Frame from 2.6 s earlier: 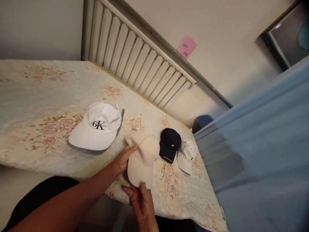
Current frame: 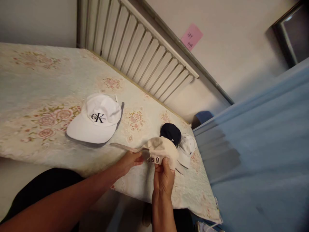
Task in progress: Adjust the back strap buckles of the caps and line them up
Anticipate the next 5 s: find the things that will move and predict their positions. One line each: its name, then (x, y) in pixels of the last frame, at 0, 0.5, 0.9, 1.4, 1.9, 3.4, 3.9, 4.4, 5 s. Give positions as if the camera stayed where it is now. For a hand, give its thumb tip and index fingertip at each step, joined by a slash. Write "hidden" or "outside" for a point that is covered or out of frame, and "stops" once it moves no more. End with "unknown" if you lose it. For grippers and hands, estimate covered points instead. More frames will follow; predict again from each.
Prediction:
beige baseball cap: (163, 151) (165, 151) (164, 150) (163, 149) (163, 149) (155, 145) (154, 145) (153, 144) (155, 155)
left hand: (144, 153)/(144, 152) (141, 145)/(142, 144) (141, 142)/(142, 142) (138, 141)/(141, 141) (139, 142)/(140, 142) (131, 140)/(133, 139) (132, 144)/(132, 143) (131, 144)/(132, 142) (133, 145)/(135, 144)
right hand: (166, 157)/(169, 150) (171, 157)/(174, 150) (166, 158)/(171, 148) (164, 156)/(169, 148) (164, 156)/(169, 149) (130, 158)/(134, 146) (127, 156)/(131, 143) (150, 157)/(146, 150) (128, 167)/(135, 151)

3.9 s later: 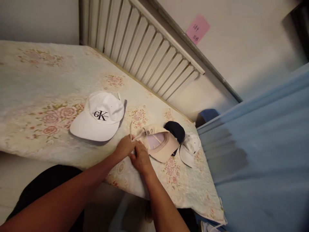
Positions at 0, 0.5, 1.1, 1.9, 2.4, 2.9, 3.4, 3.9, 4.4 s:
beige baseball cap: (157, 143) (156, 142) (158, 153) (156, 152) stops
left hand: (135, 142)/(135, 141) (134, 141)/(134, 140) (136, 143)/(137, 142) (133, 140)/(134, 139) (134, 141)/(135, 139) (134, 140)/(135, 141) (132, 139)/(132, 140) (131, 140)/(132, 140) (130, 135)/(131, 135)
right hand: (129, 154)/(133, 141) (153, 156)/(149, 148) (130, 165)/(138, 149) (134, 162)/(141, 149) (131, 155)/(140, 143) (126, 164)/(134, 147) (125, 154)/(134, 139) (124, 157)/(131, 141) (125, 160)/(131, 146)

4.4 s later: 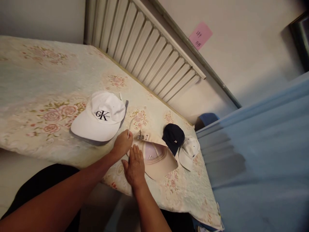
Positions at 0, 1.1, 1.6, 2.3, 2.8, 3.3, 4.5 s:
left hand: (130, 136)/(132, 137) (136, 133)/(137, 134) (138, 135)/(139, 136) (139, 136)/(140, 137) (142, 142)/(144, 136) (144, 147)/(143, 142) (144, 145)/(140, 148)
right hand: (124, 161)/(131, 147) (143, 141)/(146, 140) (143, 140)/(146, 139) (147, 137)/(147, 139) (149, 139)/(146, 140) (147, 141)/(143, 141) (152, 141)/(150, 143)

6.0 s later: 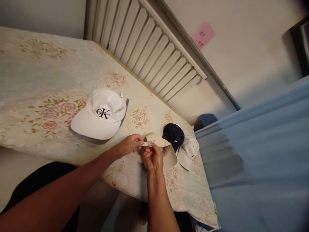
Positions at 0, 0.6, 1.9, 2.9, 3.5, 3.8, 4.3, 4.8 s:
right hand: (152, 143)/(152, 144) (150, 144)/(152, 143) (147, 143)/(146, 145) (146, 145)/(145, 147) stops

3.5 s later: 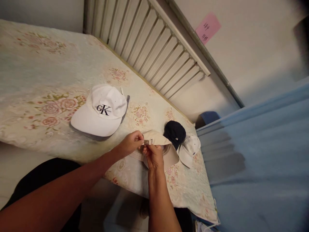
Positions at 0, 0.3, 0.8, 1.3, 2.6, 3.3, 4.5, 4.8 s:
left hand: (144, 142)/(142, 141) (143, 143)/(143, 141) (144, 142)/(143, 141) (143, 141)/(142, 140) (136, 147)/(136, 138) (145, 146)/(146, 137) (145, 145)/(147, 145) (145, 147)/(147, 147)
right hand: (147, 142)/(146, 144) (148, 142)/(148, 143) (146, 142)/(146, 143) (146, 143)/(146, 143) (159, 141)/(162, 138) (151, 141)/(153, 137) (152, 143)/(151, 148) (154, 143)/(154, 147)

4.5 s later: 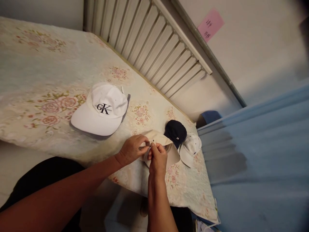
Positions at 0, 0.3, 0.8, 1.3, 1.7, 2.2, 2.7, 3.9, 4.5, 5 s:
right hand: (153, 143)/(152, 147) (155, 143)/(154, 146) (156, 142)/(155, 146) (154, 144)/(152, 145) (154, 144)/(152, 145) (151, 144)/(150, 144) (150, 145)/(149, 143) (156, 147)/(160, 139) (157, 148)/(158, 148) (151, 150)/(153, 151)

